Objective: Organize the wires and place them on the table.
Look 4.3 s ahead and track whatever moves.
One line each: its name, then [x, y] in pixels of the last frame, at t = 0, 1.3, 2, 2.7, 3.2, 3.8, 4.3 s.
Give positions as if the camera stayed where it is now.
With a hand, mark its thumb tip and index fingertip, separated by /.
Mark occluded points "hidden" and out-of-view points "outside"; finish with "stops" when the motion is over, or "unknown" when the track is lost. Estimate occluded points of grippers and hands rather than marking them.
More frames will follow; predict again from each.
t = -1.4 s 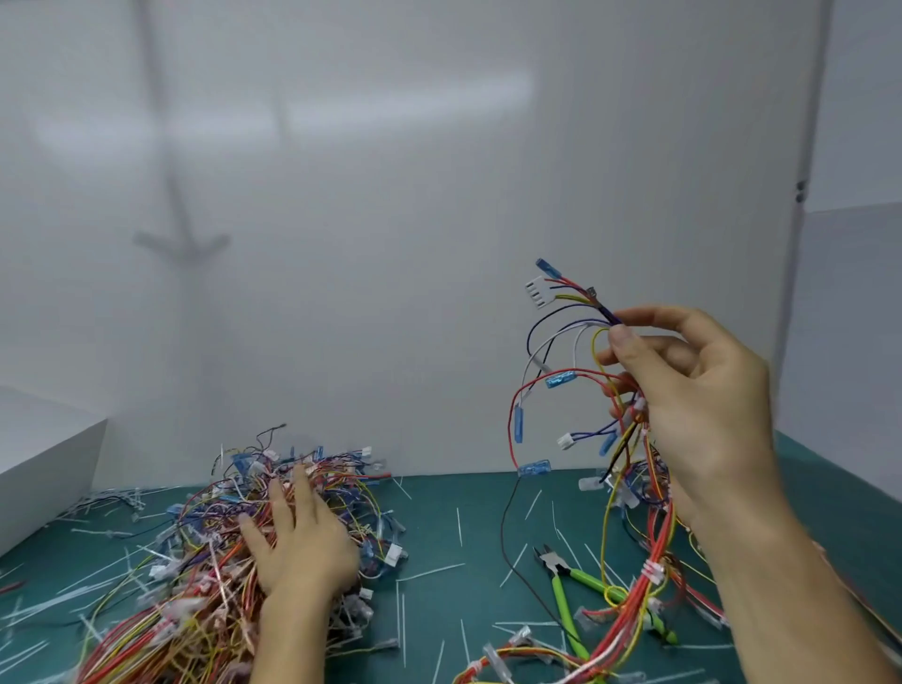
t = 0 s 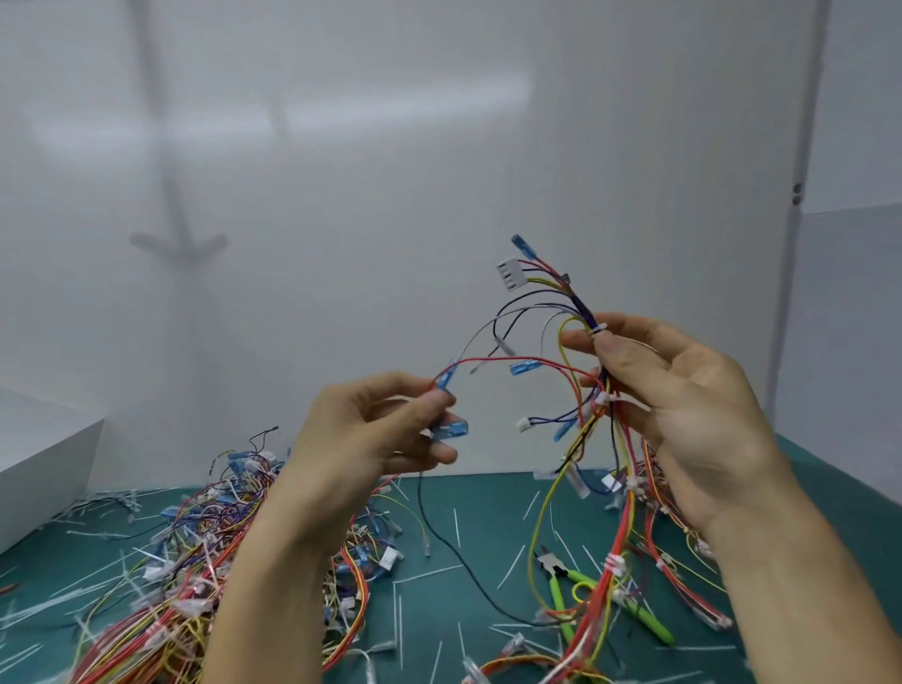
multicolored wire bundle with connectors: [603, 423] [600, 417] [595, 432] [512, 462] [453, 449] [452, 439] [466, 439]
left hand: [444, 399]/[454, 406] [451, 445]/[457, 405] [398, 353]/[398, 367] [556, 420]/[517, 408] [445, 395]/[466, 390] [457, 391]/[475, 377] [476, 392]/[482, 384]
right hand: [597, 338]/[587, 324] [601, 335]/[604, 324] [611, 328]/[629, 331] [522, 353]/[515, 346] [519, 391]/[507, 370] [481, 417]/[479, 395] [527, 413]/[498, 395]

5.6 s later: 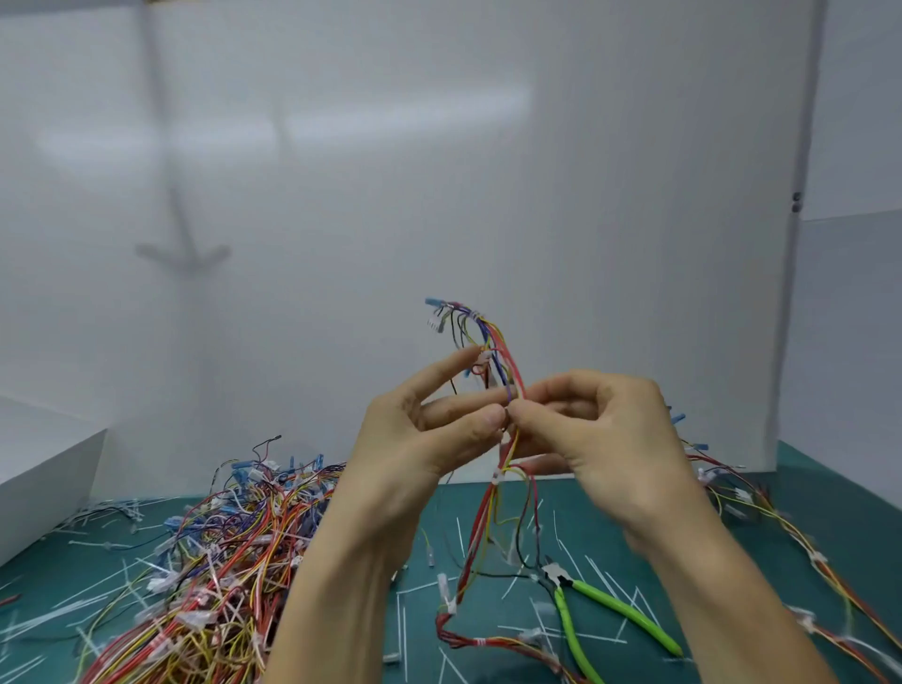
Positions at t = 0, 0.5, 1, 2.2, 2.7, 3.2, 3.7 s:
multicolored wire bundle with connectors: [506, 451] [550, 438] [560, 416] [523, 384] [519, 380] [571, 421] [571, 420]
left hand: [505, 413]/[489, 346] [546, 517]/[533, 484] [499, 500]/[463, 434] [434, 400]/[446, 412] [435, 394]/[446, 413] [500, 526]/[482, 520] [458, 491]/[471, 511]
right hand: [507, 406]/[514, 407] [589, 362]/[576, 364] [616, 343]/[603, 345] [616, 343]/[603, 344] [612, 346]/[601, 343] [621, 341]/[615, 322] [626, 345]/[620, 325]

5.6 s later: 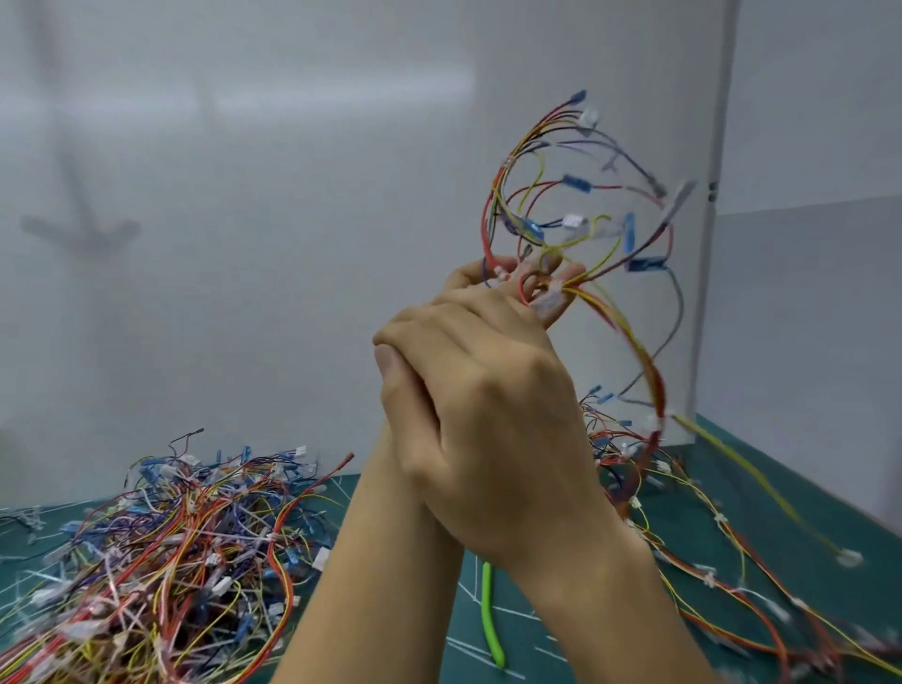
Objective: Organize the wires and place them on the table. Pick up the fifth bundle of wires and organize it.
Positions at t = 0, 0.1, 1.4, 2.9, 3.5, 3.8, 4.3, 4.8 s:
multicolored wire bundle with connectors: hidden hidden hidden [316, 529] [339, 478] [388, 439] [382, 375] [458, 385]
right hand: [402, 346]/[398, 355] [420, 340]/[415, 356] [444, 380]/[460, 392] [407, 506]/[405, 539] [382, 578]/[376, 562] [449, 475]/[416, 467] [397, 373]/[406, 351] [469, 364]/[477, 377]

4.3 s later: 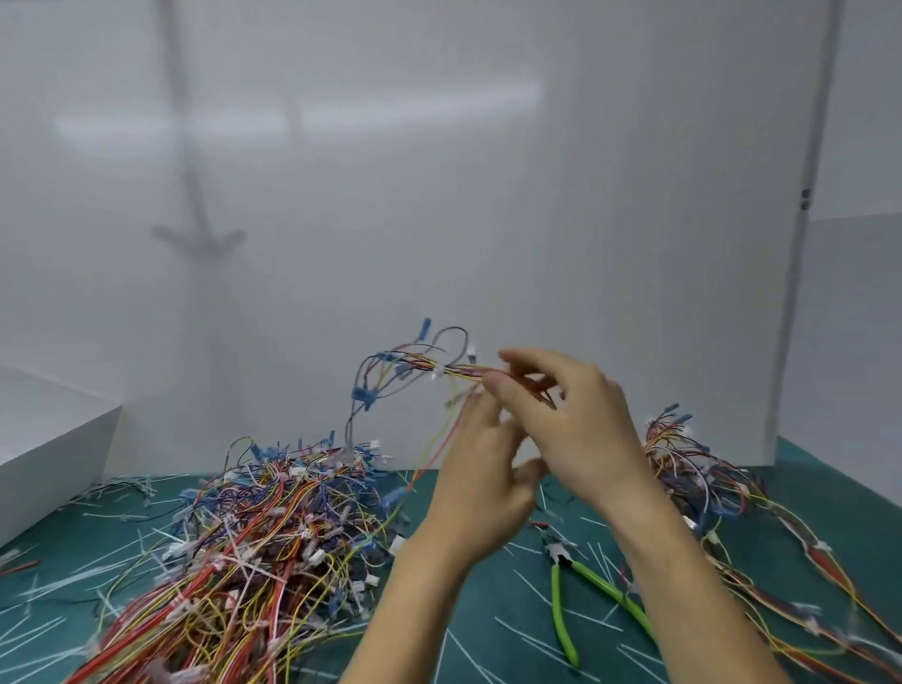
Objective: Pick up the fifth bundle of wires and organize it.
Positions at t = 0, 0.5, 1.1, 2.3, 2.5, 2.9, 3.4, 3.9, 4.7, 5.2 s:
multicolored wire bundle with connectors: [472, 375] [543, 388] [590, 416] [504, 435] [508, 437] [528, 428] [582, 401] [600, 398] [602, 387] [596, 391]
left hand: [542, 458]/[556, 400] [564, 469]/[583, 456] [540, 392]/[548, 393] [478, 359]/[484, 355] [473, 359]/[480, 350] [492, 359]/[500, 309] [540, 502]/[520, 470] [458, 507]/[449, 504] [409, 408]/[411, 401] [411, 401]/[413, 381]
right hand: [491, 374]/[496, 353] [552, 368]/[560, 382] [603, 338]/[583, 342] [533, 361]/[516, 384] [486, 403]/[504, 387] [508, 391]/[509, 385] [583, 336]/[591, 328] [609, 326]/[622, 323] [614, 322]/[627, 317] [603, 326]/[615, 318]

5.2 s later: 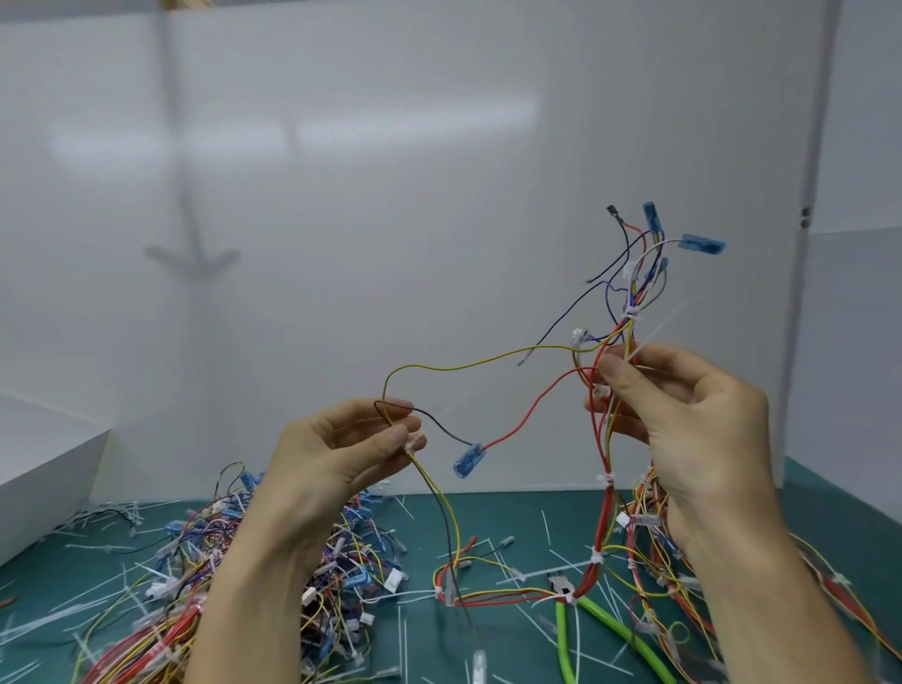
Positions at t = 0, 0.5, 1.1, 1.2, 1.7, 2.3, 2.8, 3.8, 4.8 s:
multicolored wire bundle with connectors: [602, 423] [574, 422] [511, 426] [501, 426] [486, 439] [543, 433] [542, 416] [474, 501] [557, 444]
left hand: [406, 433]/[409, 410] [438, 471]/[495, 423] [528, 442]/[523, 391] [516, 432]/[504, 381] [492, 396]/[465, 361] [487, 562]/[481, 495] [451, 461]/[449, 452] [489, 419]/[497, 442] [525, 430]/[511, 360]
right hand: [608, 354]/[620, 346] [578, 361]/[582, 350] [519, 380]/[504, 359] [526, 381]/[510, 379] [479, 473]/[472, 466] [562, 382]/[549, 375] [601, 362]/[584, 343] [482, 535]/[462, 529] [573, 369]/[573, 357]

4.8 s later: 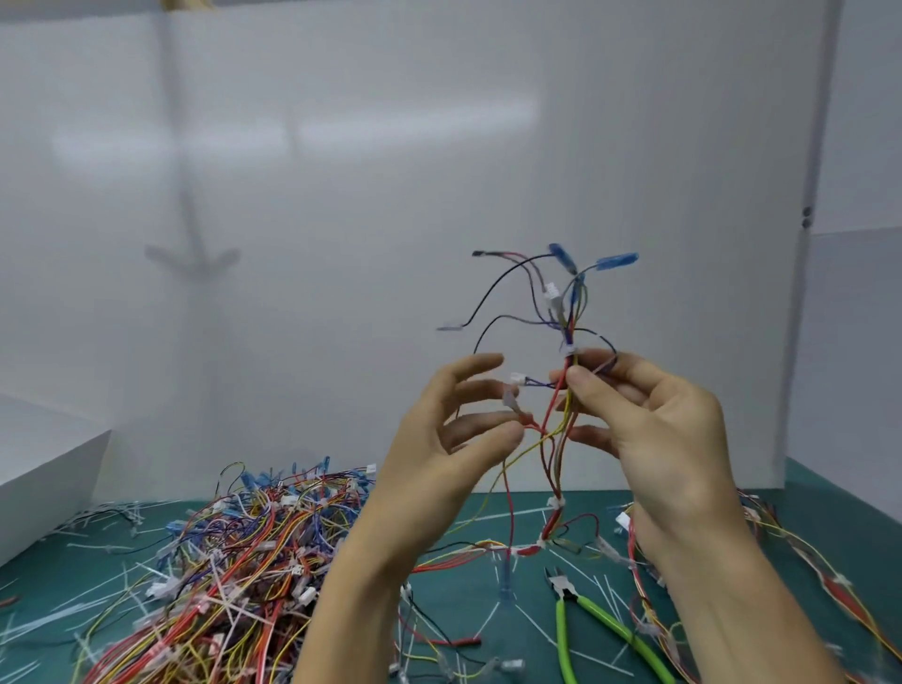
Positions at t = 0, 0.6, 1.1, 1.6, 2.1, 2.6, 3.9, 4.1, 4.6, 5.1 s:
multicolored wire bundle with connectors: [557, 444] [556, 431] [521, 477] [512, 461] [543, 459] [535, 428] [512, 477] [505, 487] [483, 488] [538, 459]
left hand: [525, 430]/[511, 359] [563, 486]/[576, 453] [513, 415]/[510, 384] [491, 392]/[497, 387] [493, 576]/[500, 555] [439, 463]/[453, 472] [494, 398]/[506, 410] [482, 409]/[496, 414] [493, 450]/[502, 440] [478, 404]/[475, 436]
right hand: [573, 369]/[572, 357] [604, 357]/[606, 342] [509, 465]/[500, 436] [504, 434]/[503, 426] [575, 382]/[573, 370] [602, 377]/[597, 364] [500, 431]/[472, 420] [480, 439]/[459, 435] [532, 374]/[519, 437] [535, 421]/[535, 403]

